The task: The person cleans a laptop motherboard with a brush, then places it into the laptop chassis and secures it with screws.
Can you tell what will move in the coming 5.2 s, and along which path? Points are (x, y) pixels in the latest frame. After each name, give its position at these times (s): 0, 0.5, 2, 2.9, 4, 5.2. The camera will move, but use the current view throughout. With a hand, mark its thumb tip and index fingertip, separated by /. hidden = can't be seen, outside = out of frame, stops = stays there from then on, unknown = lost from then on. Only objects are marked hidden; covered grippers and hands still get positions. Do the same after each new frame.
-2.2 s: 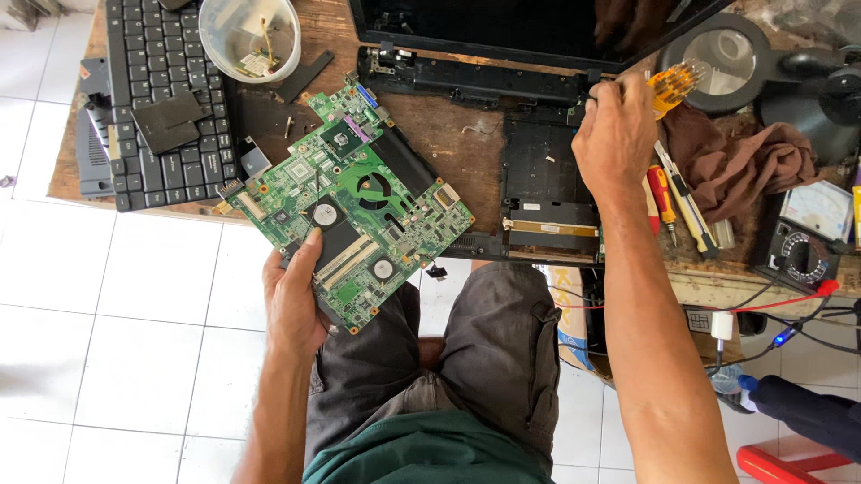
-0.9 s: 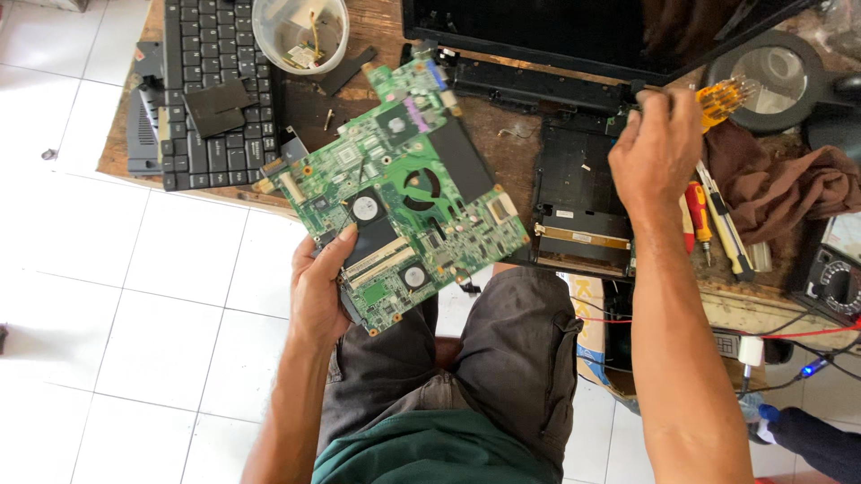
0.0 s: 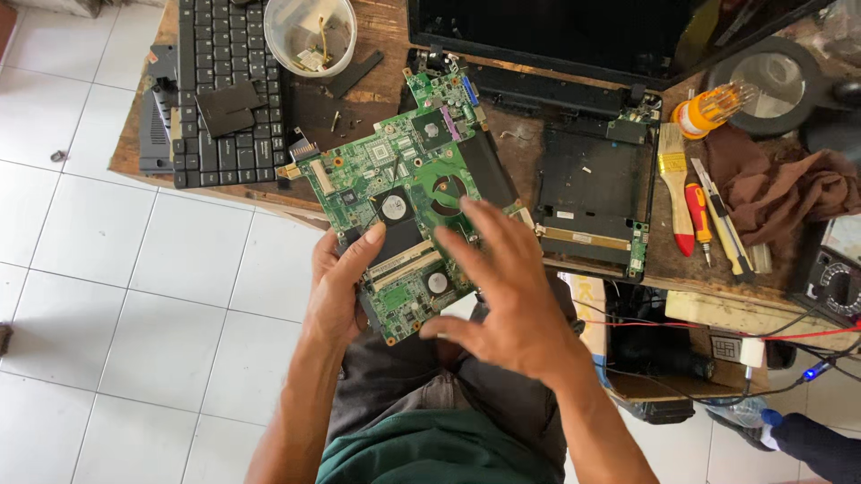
green laptop motherboard: (410, 204) (430, 222) (415, 238) (390, 251) (402, 248) (476, 199)
left hand: (382, 221)/(378, 215) (372, 268)/(409, 207) (325, 227)/(328, 187) (299, 243)/(301, 202) (307, 240)/(310, 197) (373, 180)/(377, 133)
right hand: (419, 328)/(439, 224) (464, 311)/(479, 244) (533, 317)/(504, 264) (528, 149)/(530, 131) (516, 148)/(515, 130) (587, 166)/(585, 160)

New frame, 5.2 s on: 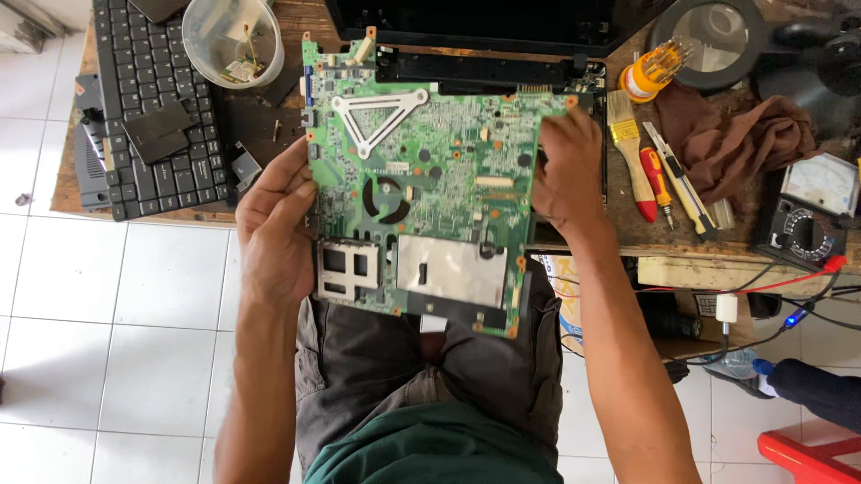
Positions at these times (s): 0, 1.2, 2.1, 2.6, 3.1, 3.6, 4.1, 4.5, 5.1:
green laptop motherboard: (424, 192) (415, 149) (428, 161) (427, 160) (425, 162) (424, 164) stops
left hand: (307, 188)/(306, 138) (336, 140)/(327, 101) (361, 156)/(341, 118) (360, 155)/(340, 120) (362, 179)/(316, 121) (367, 250)/(341, 201) (359, 252)/(331, 209) (351, 256)/(324, 218) (347, 252)/(320, 216)
right hand: (535, 143)/(533, 137) (527, 146)/(532, 132) (496, 161)/(511, 132) (498, 152)/(514, 120) (499, 155)/(508, 125) (498, 157)/(507, 126) (491, 170)/(501, 137) (496, 169)/(500, 145) (509, 168)/(514, 145)

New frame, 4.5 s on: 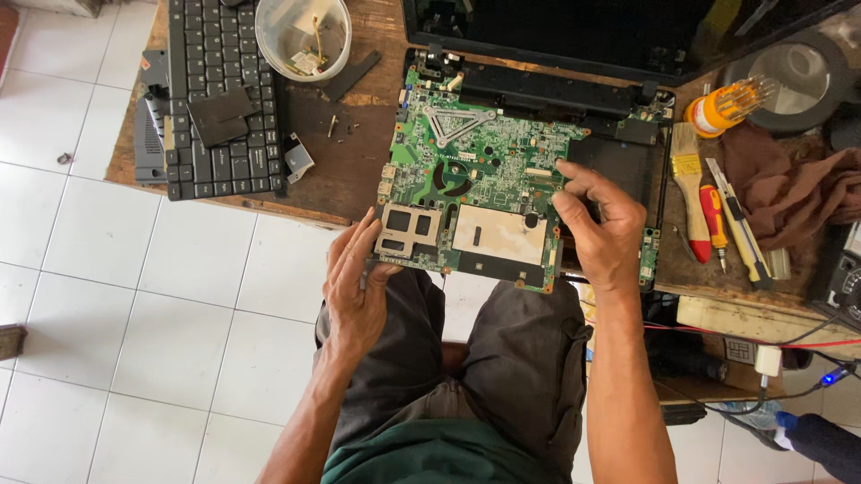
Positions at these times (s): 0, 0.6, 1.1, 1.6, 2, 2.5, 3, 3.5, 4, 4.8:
green laptop motherboard: (478, 181) (481, 181) (479, 176) (488, 166) (480, 169) (479, 170) (481, 170) (483, 169) (481, 168) (492, 185)
left hand: (399, 262)/(378, 221) (397, 258)/(376, 219) (398, 254)/(378, 217) (409, 246)/(391, 205) (406, 246)/(389, 209) (456, 269)/(432, 190) (421, 129)/(421, 102) (432, 58)/(432, 54) (421, 72)/(418, 41) (435, 73)/(432, 39)
right hand: (555, 192)/(563, 167) (570, 193)/(578, 170) (571, 187)/(578, 166) (571, 186)/(578, 167) (559, 190)/(569, 165) (563, 196)/(573, 166) (565, 195)/(568, 169) (564, 200)/(578, 164) (542, 182)/(569, 126) (571, 189)/(580, 156)

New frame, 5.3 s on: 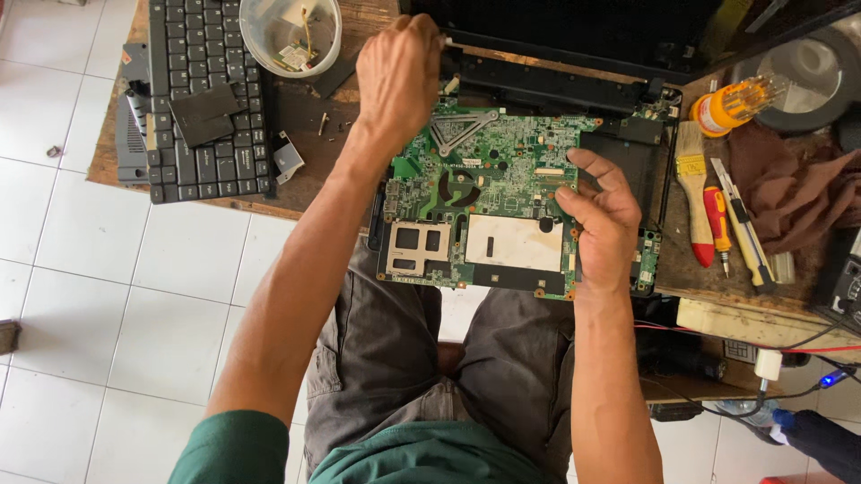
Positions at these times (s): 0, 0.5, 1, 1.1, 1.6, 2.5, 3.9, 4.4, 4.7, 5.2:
green laptop motherboard: (484, 190) (480, 179) (479, 181) (480, 181) (478, 181) (476, 171) stops
left hand: (430, 35)/(431, 51) (429, 30)/(418, 50) (411, 57)/(427, 54) (409, 54)/(427, 52) (407, 32)/(415, 24) (410, 35)/(406, 33) (404, 40)/(402, 35) (401, 35)/(404, 29) (403, 37)/(402, 25) (409, 44)/(404, 38)
right hand: (565, 190)/(573, 156) (556, 184)/(556, 157) (557, 185)/(555, 157) (557, 185)/(556, 158) (557, 185)/(556, 155) (556, 178)/(557, 146) (563, 176)/(571, 146) (565, 162)/(568, 132) (563, 163)/(566, 132) (565, 169)/(569, 140)

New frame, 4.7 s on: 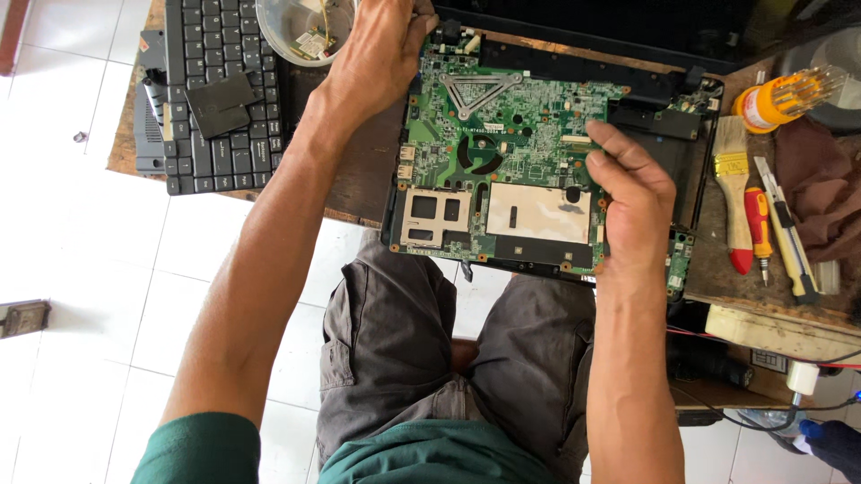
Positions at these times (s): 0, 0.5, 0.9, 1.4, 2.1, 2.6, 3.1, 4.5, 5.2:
left hand: (424, 20)/(424, 8) (431, 28)/(425, 22) (432, 43)/(430, 44) (374, 246)/(370, 232) (402, 263)/(360, 231) (458, 260)/(411, 221) (471, 254)/(467, 235) (428, 248)/(384, 199) (432, 240)/(390, 192)
right hand: (593, 158)/(597, 125) (594, 164)/(599, 133) (588, 170)/(591, 138) (582, 170)/(590, 140) (605, 166)/(593, 156) (598, 165)/(601, 149) (597, 167)/(602, 137) (589, 169)/(592, 141) (588, 178)/(597, 133)

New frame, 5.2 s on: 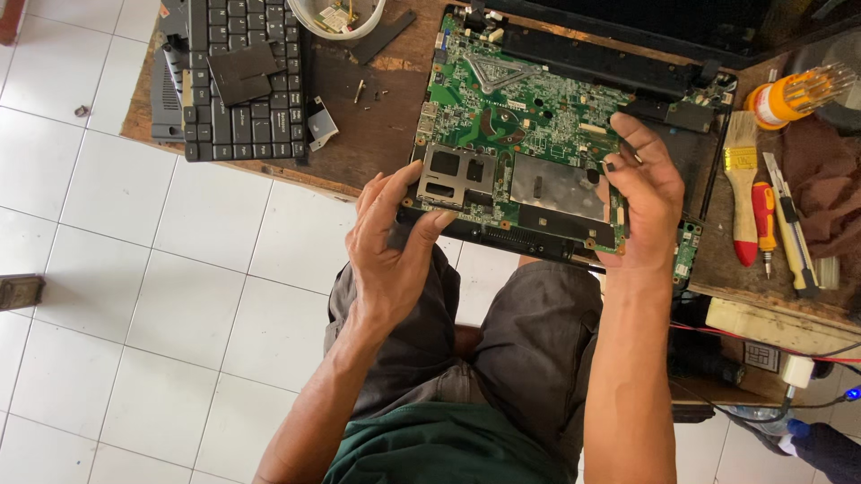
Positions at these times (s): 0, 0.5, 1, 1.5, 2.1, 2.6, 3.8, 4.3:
green laptop motherboard: (526, 144) (521, 151) (524, 151) (516, 139) (511, 147) (511, 150) stops
left hand: (453, 217)/(414, 167) (437, 232)/(409, 188) (442, 233)/(413, 182) (430, 215)/(402, 167) (430, 225)/(403, 187) (470, 40)/(473, 13) (450, 32)/(480, 1) (473, 26)/outside
right hand: (607, 164)/(617, 120) (603, 170)/(621, 131) (614, 173)/(630, 138) (597, 163)/(614, 128) (587, 160)/(626, 116) (587, 157)/(622, 119) (570, 163)/(606, 129) (575, 150)/(609, 116)

